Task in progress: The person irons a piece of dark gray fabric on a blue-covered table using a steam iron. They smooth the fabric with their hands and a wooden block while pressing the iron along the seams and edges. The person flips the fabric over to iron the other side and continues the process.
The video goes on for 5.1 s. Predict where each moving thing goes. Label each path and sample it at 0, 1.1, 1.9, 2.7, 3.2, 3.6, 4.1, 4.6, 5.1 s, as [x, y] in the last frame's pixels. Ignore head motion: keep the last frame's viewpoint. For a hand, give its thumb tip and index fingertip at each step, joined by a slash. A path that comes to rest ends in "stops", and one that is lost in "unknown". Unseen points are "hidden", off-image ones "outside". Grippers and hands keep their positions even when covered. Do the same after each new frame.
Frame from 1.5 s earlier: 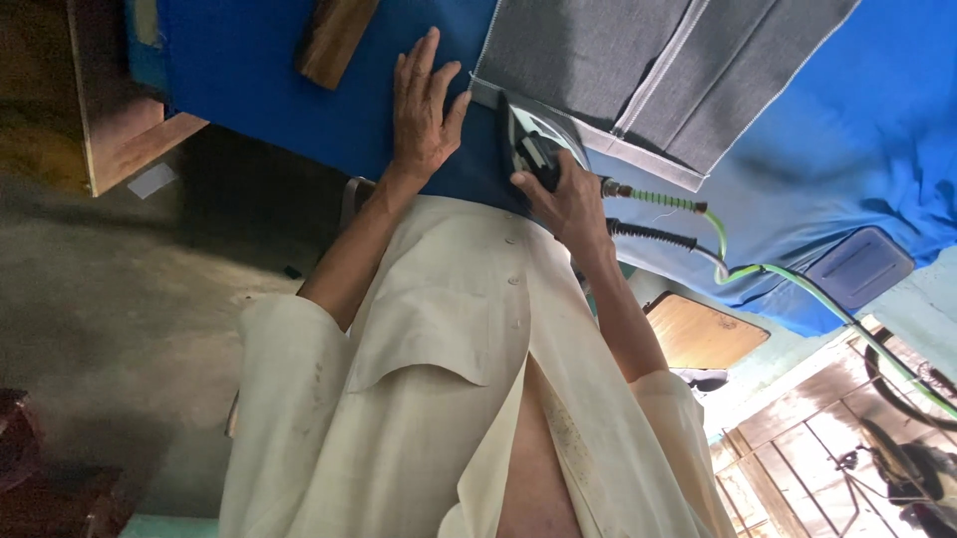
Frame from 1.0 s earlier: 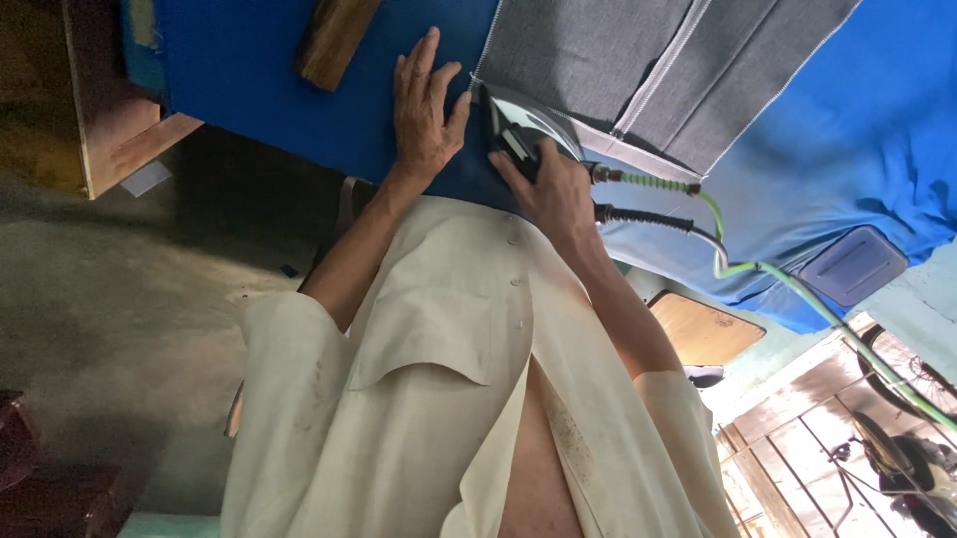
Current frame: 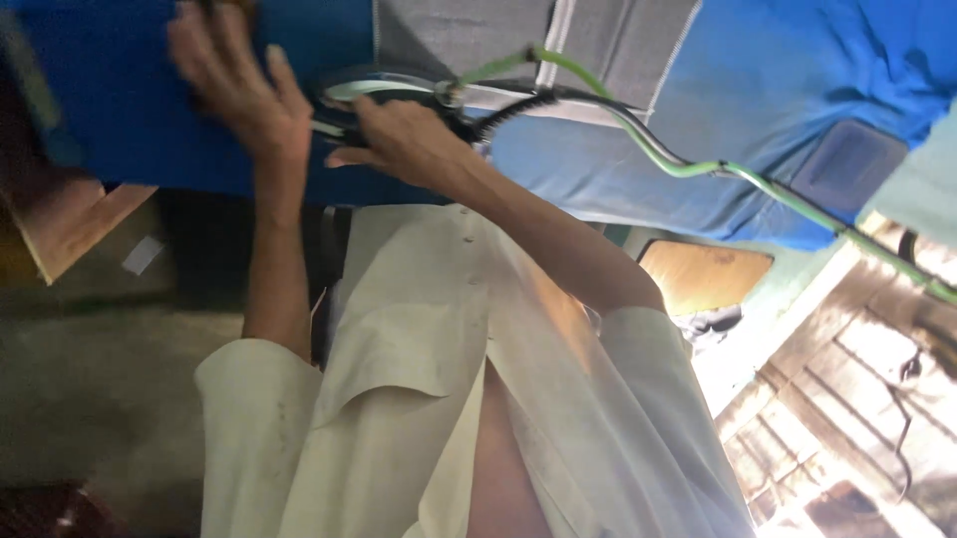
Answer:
steam iron: [389, 108] [480, 124] [417, 102] [466, 123] [565, 138] [559, 129] [540, 125] [515, 123] [539, 136]
wooden block: [218, 37] [218, 37] [218, 37] [346, 91] [362, 89] [362, 89] [362, 89] [369, 87] [318, 52]
left hand: [274, 48]/[231, 14] [394, 68]/[368, 74] [316, 39]/[313, 51] [388, 102]/[386, 45] [437, 98]/[448, 68] [463, 34]/[480, 28] [457, 110]/[470, 103] [418, 110]/[416, 66] [424, 87]/[435, 58]
right hand: [333, 165]/[365, 116] [458, 151]/[503, 150] [374, 142]/[422, 128] [425, 166]/[466, 146] [542, 159]/[576, 167] [537, 153]/[569, 159] [518, 156]/[551, 150] [480, 172]/[524, 162] [516, 184]/[560, 177]

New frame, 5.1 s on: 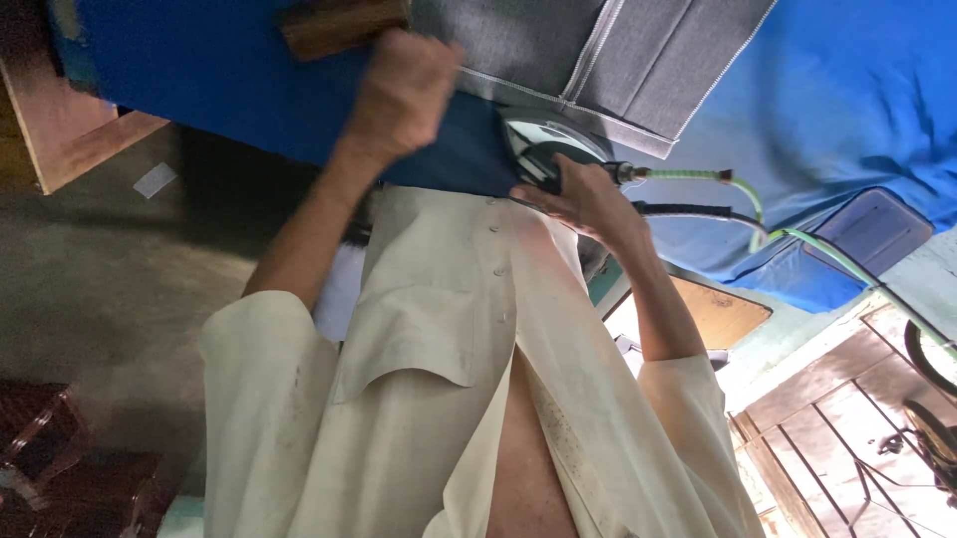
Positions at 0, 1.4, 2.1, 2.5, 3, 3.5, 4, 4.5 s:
steam iron: [550, 149] [510, 134] [456, 118] [466, 116] [436, 114] [572, 154] [608, 174] [606, 172]
wooden block: [345, 24] [345, 24] [345, 24] [345, 24] [372, 15] [448, 95] [413, 93] [413, 93]
left hand: [443, 78]/[459, 52] [408, 94]/[430, 76] [378, 83]/[397, 63] [373, 84]/[391, 63] [382, 45]/outside [456, 129]/[479, 81] [534, 102]/[542, 99] [542, 84]/[537, 86]
right hand: [517, 193]/[564, 194] [478, 154]/[532, 145] [416, 142]/[464, 155] [423, 143]/[474, 154] [371, 154]/[416, 139] [529, 186]/[581, 191] [574, 191]/[607, 202] [571, 194]/[610, 208]

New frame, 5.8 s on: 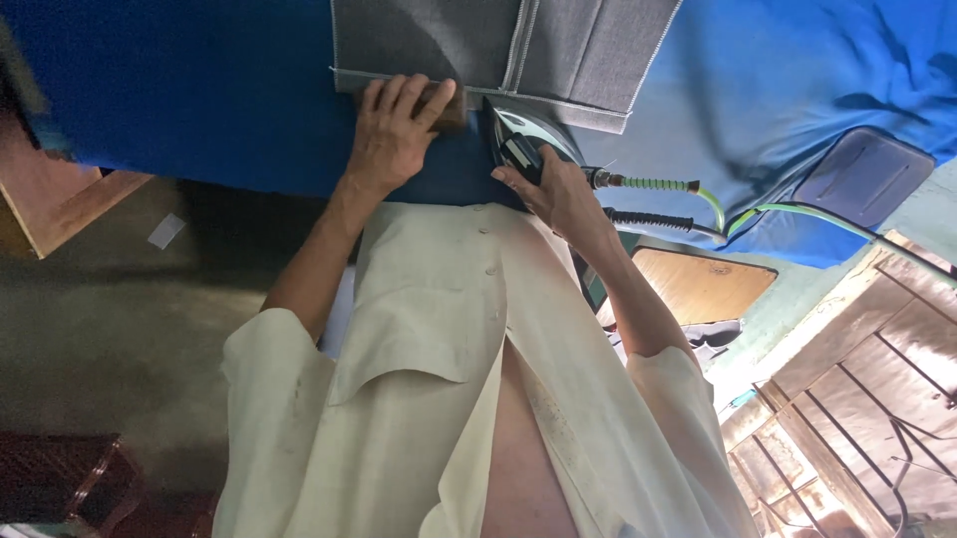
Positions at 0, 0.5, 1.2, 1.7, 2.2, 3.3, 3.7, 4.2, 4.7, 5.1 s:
steam iron: [528, 148] [543, 153] [529, 154] [533, 156] [495, 144] [649, 170] [638, 155] [605, 144] [617, 147] [734, 145]
wooden block: [416, 105] [382, 107] [391, 114] [350, 116] [391, 89] [422, 109] stops
left hand: [437, 127]/[450, 84] [478, 63]/[488, 62] [446, 122]/[448, 77] [464, 45]/[479, 44] [426, 107]/[423, 75] [530, 122]/[539, 108] [517, 130]/[536, 114] [502, 131]/[513, 112] [508, 135]/[509, 98] [567, 134]/[579, 118]
right hand: [498, 179]/[536, 180] [512, 178]/[553, 188] [501, 182]/[535, 184] [501, 184]/[542, 188] [455, 172]/[502, 172] [622, 208]/[651, 195] [606, 186]/[648, 185] [564, 192]/[612, 181] [586, 194]/[635, 182] [732, 138]/[734, 159]

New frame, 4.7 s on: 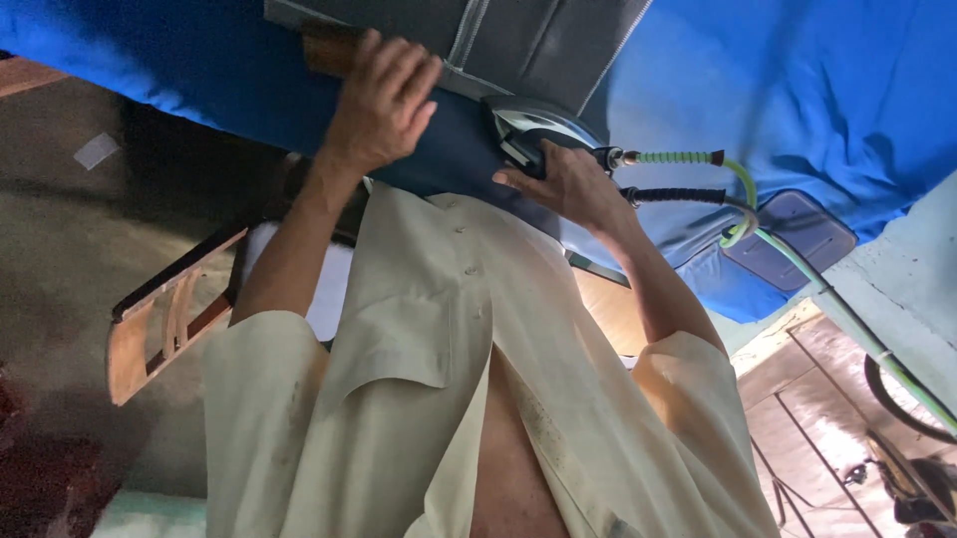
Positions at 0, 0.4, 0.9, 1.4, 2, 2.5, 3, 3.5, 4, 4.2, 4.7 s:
steam iron: [541, 140] [660, 168] [584, 167] [531, 139] [518, 128] [503, 123] [533, 150] [609, 158] [607, 176] [591, 183] [566, 147]
wooden block: [341, 52] [341, 52] [341, 52] [341, 52] [341, 52] [341, 52] [408, 82] [423, 82] [397, 72] stops
left hand: [437, 105]/[439, 62] [500, 119]/[513, 105] [444, 97]/[452, 82] [435, 101]/[445, 82] [433, 83]/[445, 65] [414, 69]/[422, 37] [424, 106]/[435, 60] [430, 106]/[454, 67] [517, 101]/[520, 82] [520, 96]/[529, 74] [521, 85]/[521, 73]
right hand: [502, 183]/[555, 183] [657, 159]/[660, 185] [548, 208]/[590, 203] [491, 176]/[547, 178] [469, 167]/[523, 168] [453, 155]/[503, 163] [487, 186]/[540, 189] [569, 181]/[607, 198] [576, 206]/[604, 194] [554, 221]/[604, 218] [523, 186]/[569, 187]

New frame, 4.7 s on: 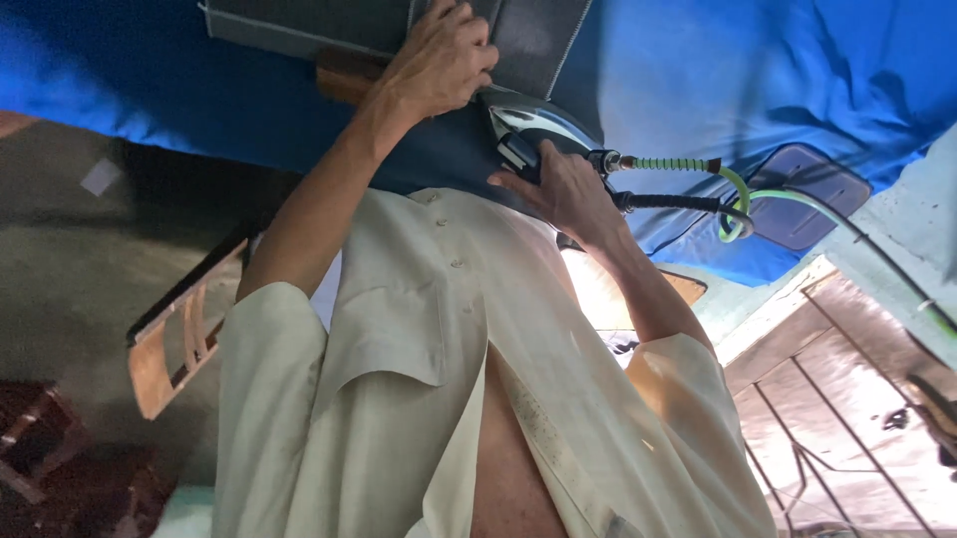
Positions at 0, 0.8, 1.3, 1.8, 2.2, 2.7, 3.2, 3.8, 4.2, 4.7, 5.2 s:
steam iron: [535, 138] [621, 160] [605, 174] [584, 162] [584, 161] [567, 152] [557, 152] [610, 180] [739, 232] [750, 216] [751, 223]
wooden block: [356, 78] [426, 93] [400, 89] [400, 89] [400, 89] [400, 89] [428, 101] [486, 117] [485, 104] [440, 73] outside
left hand: [486, 75]/[484, 61] [465, 129]/[473, 80] [543, 87]/[541, 79] [542, 89]/[541, 78] [525, 90]/[520, 74] [533, 85]/[524, 68] [466, 131]/[482, 82] [513, 144]/[542, 110] [509, 143]/[538, 105] [456, 89]/[470, 100] outside
right hand: [495, 183]/[544, 177] [600, 170]/[616, 176] [575, 210]/[601, 181] [555, 194]/[548, 179] [554, 192]/[594, 188] [526, 190]/[566, 182] [521, 186]/[567, 183] [587, 198]/[600, 192] [779, 206]/[789, 200] [828, 200]/[826, 216] outside/[646, 30]

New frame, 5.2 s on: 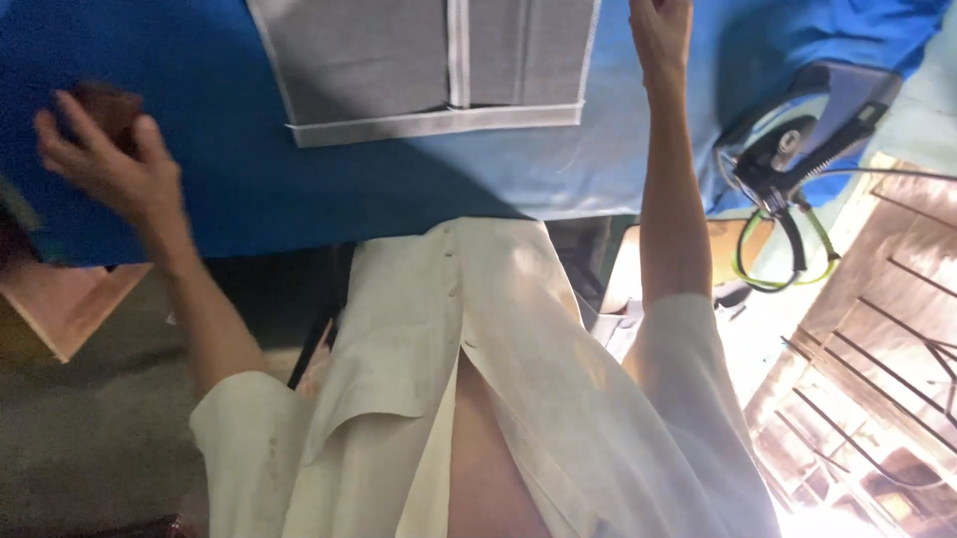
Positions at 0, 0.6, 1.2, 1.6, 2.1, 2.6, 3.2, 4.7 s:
wooden block: [108, 120] [89, 108] hidden hidden hidden hidden [116, 156] [116, 156]
dark gray fabric garment: [434, 66] outside [54, 18] [58, 21] outside [228, 101] [380, 80] [399, 125]
dark pressing cushion: hidden hidden outside outside [434, 67] [566, 284] stops
left hand: [147, 121]/[64, 98] outside [333, 69]/[333, 10] outside outside [51, 138]/[52, 111] [344, 240]/[365, 212] [500, 169]/[521, 150]
right hand: outside/[648, 13] [281, 199]/[252, 150] outside outside [509, 108]/[503, 94] outside [574, 20]/[553, 12] [880, 117]/[834, 142]

